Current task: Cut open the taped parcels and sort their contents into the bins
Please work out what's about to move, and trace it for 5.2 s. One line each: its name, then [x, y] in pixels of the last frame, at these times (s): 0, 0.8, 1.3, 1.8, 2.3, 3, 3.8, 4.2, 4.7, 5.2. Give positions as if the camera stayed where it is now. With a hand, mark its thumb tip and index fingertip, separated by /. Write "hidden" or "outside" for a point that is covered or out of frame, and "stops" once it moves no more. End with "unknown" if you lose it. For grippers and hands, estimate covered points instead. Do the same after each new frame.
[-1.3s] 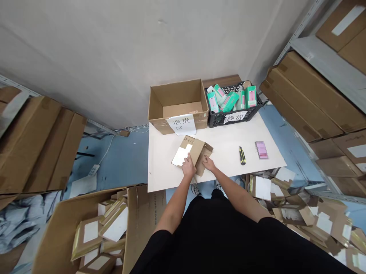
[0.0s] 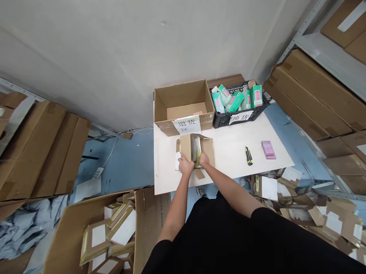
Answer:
open cardboard box with packing wrap: [193, 152] [171, 155] [165, 158] stops
green and white picture book: [196, 151] [215, 156] [214, 156] [213, 152] [216, 146] [211, 118] [212, 113] [195, 110] [198, 110] [195, 93]
left hand: [191, 161]/[180, 152] [166, 167]/[157, 161] unknown
right hand: [198, 158]/[199, 154] [219, 158]/[219, 156] [223, 168]/[219, 159] [223, 163]/[219, 155] [225, 151]/[224, 144] [220, 134]/[217, 124] [227, 131]/[223, 116] [203, 142]/[194, 126] [212, 117]/[212, 109] [208, 91]/[207, 85]

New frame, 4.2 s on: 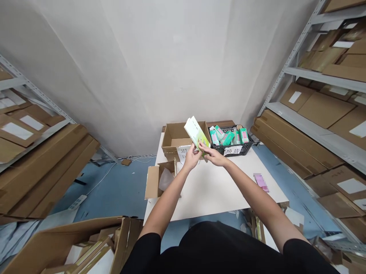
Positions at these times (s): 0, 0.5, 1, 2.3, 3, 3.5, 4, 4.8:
open cardboard box with packing wrap: [162, 180] [162, 180] [162, 180] [186, 178] outside hidden hidden hidden
left hand: [204, 150]/[198, 138] [189, 143]/[188, 133] [187, 128]/[182, 124] [178, 201]/[180, 201] [338, 253]/[341, 255] outside [233, 199]/[234, 188] outside
right hand: [202, 158]/[196, 146] [209, 142]/[209, 138] [207, 127]/[207, 124] [193, 195]/[192, 196] outside outside [253, 195]/[250, 182] [95, 272]/[83, 266]

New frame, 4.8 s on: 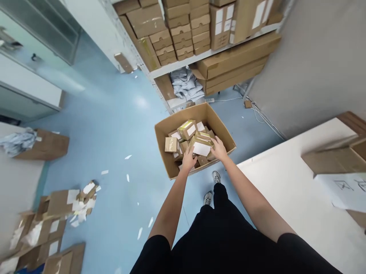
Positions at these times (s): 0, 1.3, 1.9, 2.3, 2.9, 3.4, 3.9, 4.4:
small taped cardboard parcel: [202, 145] [211, 136] [323, 219] [323, 231] [310, 217] [310, 219] [313, 221] [314, 223]
black and yellow utility knife: outside outside outside outside outside [346, 233] [327, 224] [316, 251]
left hand: [196, 157]/[194, 147] [204, 142]/[203, 131] [303, 209]/[315, 203] [316, 235]/[314, 215] [301, 216]/[313, 205] [301, 221]/[314, 209] [305, 224]/[318, 209] [305, 224]/[317, 211]
right hand: [211, 148]/[211, 139] [221, 144]/[219, 133] [320, 237]/[336, 230] [304, 246]/[317, 235] outside [336, 233]/[344, 227] [312, 225]/[322, 218] [309, 256]/[309, 246]

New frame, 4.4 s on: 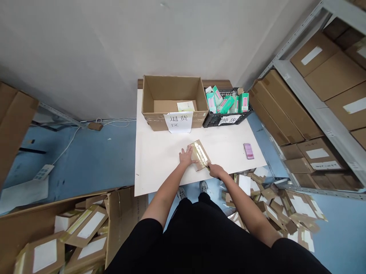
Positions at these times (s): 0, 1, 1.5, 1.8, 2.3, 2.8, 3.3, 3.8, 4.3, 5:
small taped cardboard parcel: [198, 155] [197, 153] [197, 153] [200, 152] [201, 152] [200, 157] [200, 157] [204, 156] [202, 157] [180, 155]
black and yellow utility knife: [209, 167] [218, 157] [223, 158] [211, 150] [215, 154] [219, 145] [221, 159] [216, 160] [212, 158] [194, 158]
left hand: [198, 161]/[193, 147] [201, 160]/[200, 152] [202, 159]/[200, 150] [195, 154]/[189, 149] [197, 161]/[205, 151] [208, 163]/[200, 154] [209, 162]/[199, 154] [199, 156]/[194, 150] [202, 167]/[200, 158] [179, 174]/[174, 159]
right hand: [211, 173]/[208, 167] [215, 152]/[216, 156] [219, 155]/[220, 158] [206, 152]/[210, 152] [209, 155]/[214, 153] [216, 142]/[216, 145] [215, 154]/[220, 159] [211, 158]/[215, 160] [213, 149]/[210, 152] [192, 151]/[189, 155]

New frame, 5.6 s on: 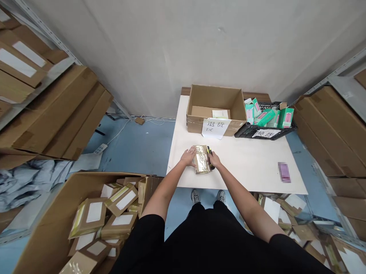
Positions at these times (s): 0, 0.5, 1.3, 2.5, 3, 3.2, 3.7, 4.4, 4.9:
small taped cardboard parcel: [201, 158] [207, 157] [222, 160] [227, 159] [229, 160] [228, 159] [229, 158] [229, 158] [232, 158]
black and yellow utility knife: [210, 157] [207, 152] [238, 161] [237, 165] [239, 163] [240, 161] [250, 168] [249, 169] [254, 167]
left hand: [197, 169]/[198, 150] [207, 168]/[200, 151] [226, 169]/[217, 159] [224, 162]/[219, 151] [223, 165]/[232, 159] [225, 165]/[230, 158] [233, 166]/[229, 157] [235, 165]/[231, 157] [229, 160]/[227, 150]
right hand: [208, 154]/[207, 155] [206, 155]/[206, 153] [232, 160]/[238, 161] [234, 163]/[238, 165] [233, 163]/[239, 162] [234, 165]/[240, 162] [249, 160]/[249, 165] [246, 164]/[248, 168] [256, 164]/[257, 164]

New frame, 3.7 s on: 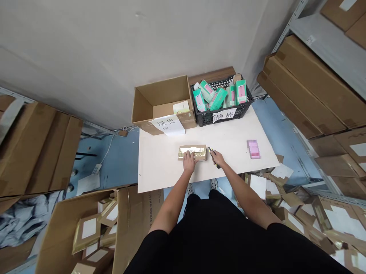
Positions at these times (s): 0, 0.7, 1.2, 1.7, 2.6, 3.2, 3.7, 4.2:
small taped cardboard parcel: [192, 153] [193, 153] [195, 152] [188, 158] [187, 158] [187, 160] [183, 162] [188, 164]
black and yellow utility knife: [214, 158] [214, 159] [222, 154] [226, 155] stops
left hand: [197, 160]/[193, 152] [199, 159]/[195, 151] [191, 155]/[189, 146] [187, 161]/[179, 156] [185, 158]/[182, 149] [184, 148]/[185, 148] [177, 155]/[176, 147] [181, 158]/[182, 152]
right hand: [211, 150]/[212, 155] [209, 155]/[211, 159] [222, 151]/[225, 150] unknown

